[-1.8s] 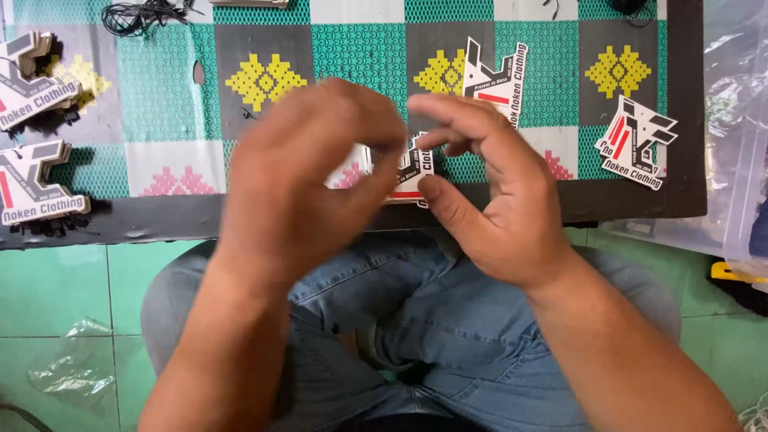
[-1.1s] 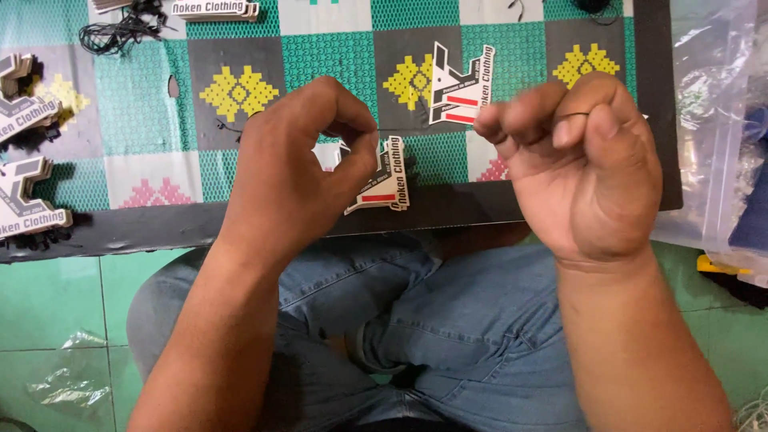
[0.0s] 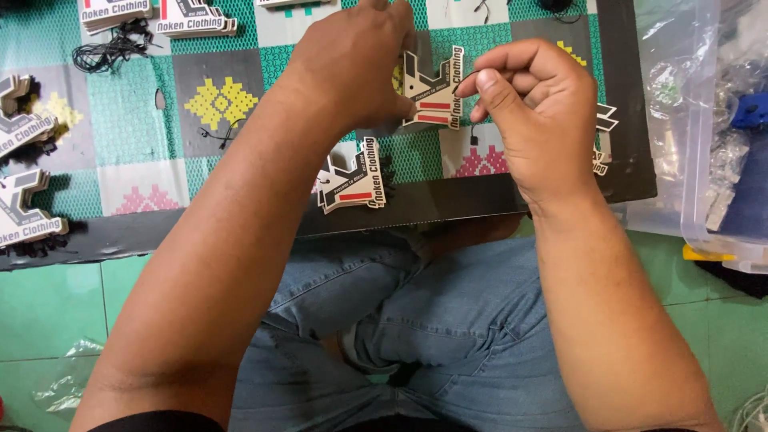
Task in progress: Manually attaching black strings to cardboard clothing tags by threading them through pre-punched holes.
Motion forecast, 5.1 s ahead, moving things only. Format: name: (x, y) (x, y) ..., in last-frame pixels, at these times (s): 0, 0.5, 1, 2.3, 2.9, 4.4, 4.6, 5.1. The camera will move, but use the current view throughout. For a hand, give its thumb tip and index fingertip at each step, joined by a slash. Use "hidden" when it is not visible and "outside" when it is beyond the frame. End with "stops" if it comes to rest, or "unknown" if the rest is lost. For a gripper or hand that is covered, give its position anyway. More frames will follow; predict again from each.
die-cut Noken Clothing tag: (433, 89) (362, 59) (368, 121) (371, 110) (376, 126) (412, 123) (409, 121) (383, 139)
black tag string: (472, 115) (455, 94) (384, 151) hidden hidden (450, 140) (401, 136) (395, 160)
left hand: (412, 116)/(398, 47) (325, 54)/(312, 43) (357, 128)/(344, 134) (374, 152)/(360, 152) (383, 163)/(378, 133) (372, 170)/(375, 164) (380, 180)/(385, 167) (395, 184)/(379, 185)
right hand: (480, 71)/(479, 69) (466, 79)/(471, 91) (393, 150)/(403, 157) (389, 139)/(396, 144) (391, 138)/(405, 142) (420, 124)/(437, 119) (423, 120)/(443, 117) (405, 153)/(429, 141)

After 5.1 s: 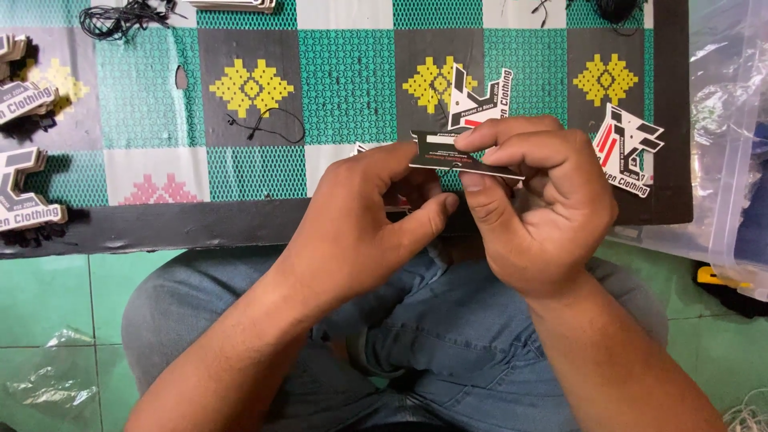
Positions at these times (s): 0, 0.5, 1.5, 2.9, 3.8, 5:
die-cut Noken Clothing tag: (458, 156) (447, 162) (444, 155) (461, 131) (469, 124) (488, 215)
black tag string: (454, 175) (446, 177) (445, 178) (460, 139) (491, 131) (439, 194)
left hand: (448, 199)/(429, 198) (454, 189)/(451, 193) (456, 186)/(418, 204) (460, 193)/(424, 157) (448, 174)/(448, 170) (388, 160)/(382, 178)
right hand: (472, 170)/(498, 159) (464, 179)/(486, 165) (467, 179)/(485, 165) (503, 153)/(515, 155) (518, 142)/(529, 153) (509, 202)/(508, 195)

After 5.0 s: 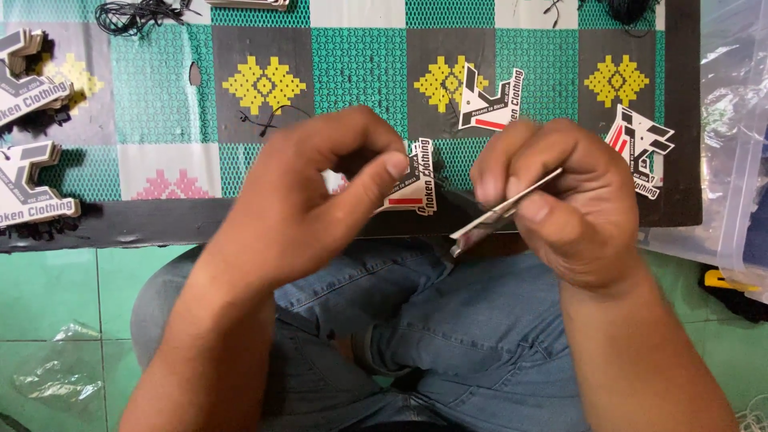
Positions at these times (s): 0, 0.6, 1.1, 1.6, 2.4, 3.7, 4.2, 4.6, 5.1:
die-cut Noken Clothing tag: (502, 214) (525, 174) (448, 198) (427, 177) (404, 175) (404, 189) stops
black tag string: (454, 192) (431, 189) (415, 187) (398, 178) (377, 168) (373, 179) stops
black tag string: (270, 118) (270, 118) (270, 118) (270, 118) (270, 118) (268, 118) (393, 117) (547, 116) (554, 118)
left hand: (403, 158)/(395, 176) (488, 226)/(458, 237) (442, 201)/(430, 197) (412, 167)/(402, 178) (359, 200)/(366, 111) (236, 123)/(240, 118) (390, 125)/(389, 112) (442, 89)/(438, 89) (474, 138)/(480, 47)
right hand: (523, 201)/(521, 195) (553, 149)/(554, 131) (446, 182)/(444, 167) (436, 182)/(439, 148) (433, 164)/(444, 130) (483, 118)/(482, 110) (459, 147)/(451, 97) (561, 112)/(542, 130) (698, 89)/(667, 105)

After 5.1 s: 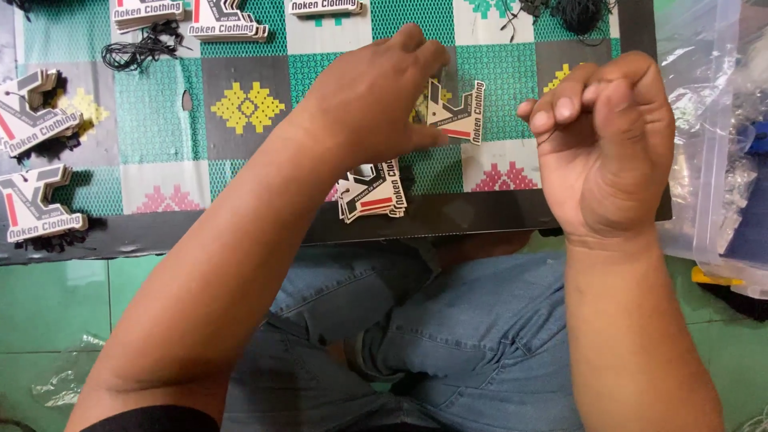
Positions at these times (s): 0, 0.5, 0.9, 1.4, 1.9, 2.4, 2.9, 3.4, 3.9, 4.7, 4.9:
die-cut Noken Clothing tag: (455, 115) (435, 105) (394, 59) (386, 135) (378, 138) (381, 140) (389, 141) (391, 143) (406, 167) (412, 160) (416, 158)
black tag string: (496, 120) (506, 122) (476, 110) (431, 140) (385, 170) (381, 174) hidden hidden hidden (351, 159) (356, 160)
left hand: (446, 145)/(444, 61) (431, 142)/(407, 70) (377, 66)/(375, 61) (369, 165)/(373, 136) (363, 169)/(367, 157) (366, 174)/(369, 161) (377, 187)/(386, 173) (384, 178)/(387, 167) (380, 172)/(370, 150) (328, 161)/(319, 163) (324, 170)/(321, 166)
right hand: (611, 88)/(597, 104) (510, 96)/(513, 88) (487, 107)/(493, 112) (431, 164)/(438, 170) (410, 176)/(418, 180) (403, 176)/(411, 188) (395, 178)/(399, 185) (393, 173)/(398, 188) (422, 171)/(430, 172) (433, 161)/(445, 166) (429, 161)/(442, 163)

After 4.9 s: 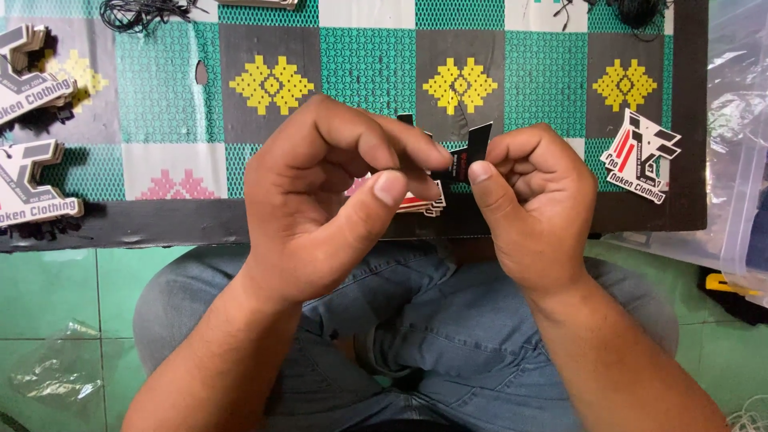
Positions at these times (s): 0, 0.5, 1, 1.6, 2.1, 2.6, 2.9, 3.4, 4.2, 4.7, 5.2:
die-cut Noken Clothing tag: (463, 156) (470, 151) (474, 125) (461, 117) (465, 102) (492, 106) (482, 123) (469, 142) stops
black tag string: (427, 162) (455, 168) (480, 150) (455, 167) (433, 182) (463, 137) (457, 142) hidden hidden (529, 162) (496, 128)
left hand: (397, 174)/(386, 167) (411, 181)/(398, 169) (467, 150)/(456, 152) (452, 131)/(471, 137) (470, 138)/(461, 140) (445, 135)/(433, 147) (438, 144)/(428, 149) (415, 102)/(405, 117) (475, 166)/(468, 159) (486, 177)/(479, 170) (479, 112)/(473, 111)
right hand: (476, 160)/(488, 163) (486, 172)/(477, 165) (535, 206)/(501, 127) (530, 244)/(486, 111) (491, 279)/(482, 114) (483, 232)/(487, 119) (485, 229)/(495, 120) (474, 160)/(465, 122) (664, 98)/(601, 34) (668, 89)/(674, 67) (535, 149)/(517, 154)

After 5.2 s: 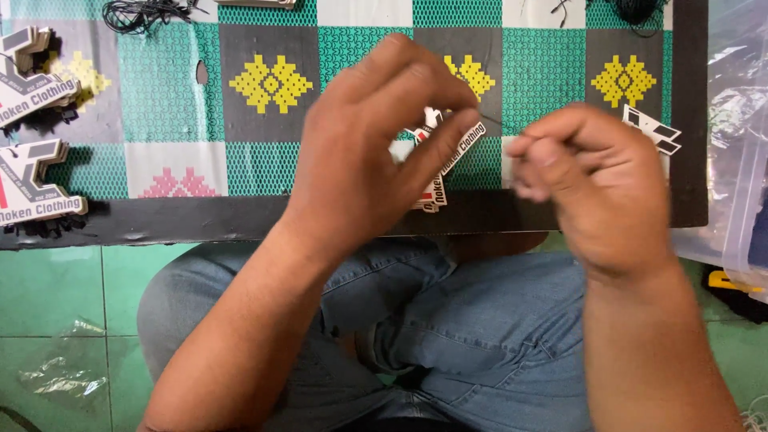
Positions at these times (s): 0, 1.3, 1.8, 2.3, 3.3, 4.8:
die-cut Noken Clothing tag: (454, 142) (439, 128) (445, 116) (470, 110) (478, 111) (485, 171)
black tag string: (492, 122) (484, 123) (482, 121) (498, 113) (471, 127) (453, 119)
left hand: (474, 106)/(468, 105) (448, 137)/(393, 113) (430, 109)/(404, 117) (449, 104)/(435, 119) (462, 130)/(441, 141) (424, 114)/(439, 105)
right hand: (532, 143)/(515, 149) (501, 118)/(502, 114) (492, 118)/(498, 117) (507, 117)/(510, 127) (484, 122)/(490, 124) (502, 158)/(504, 151)

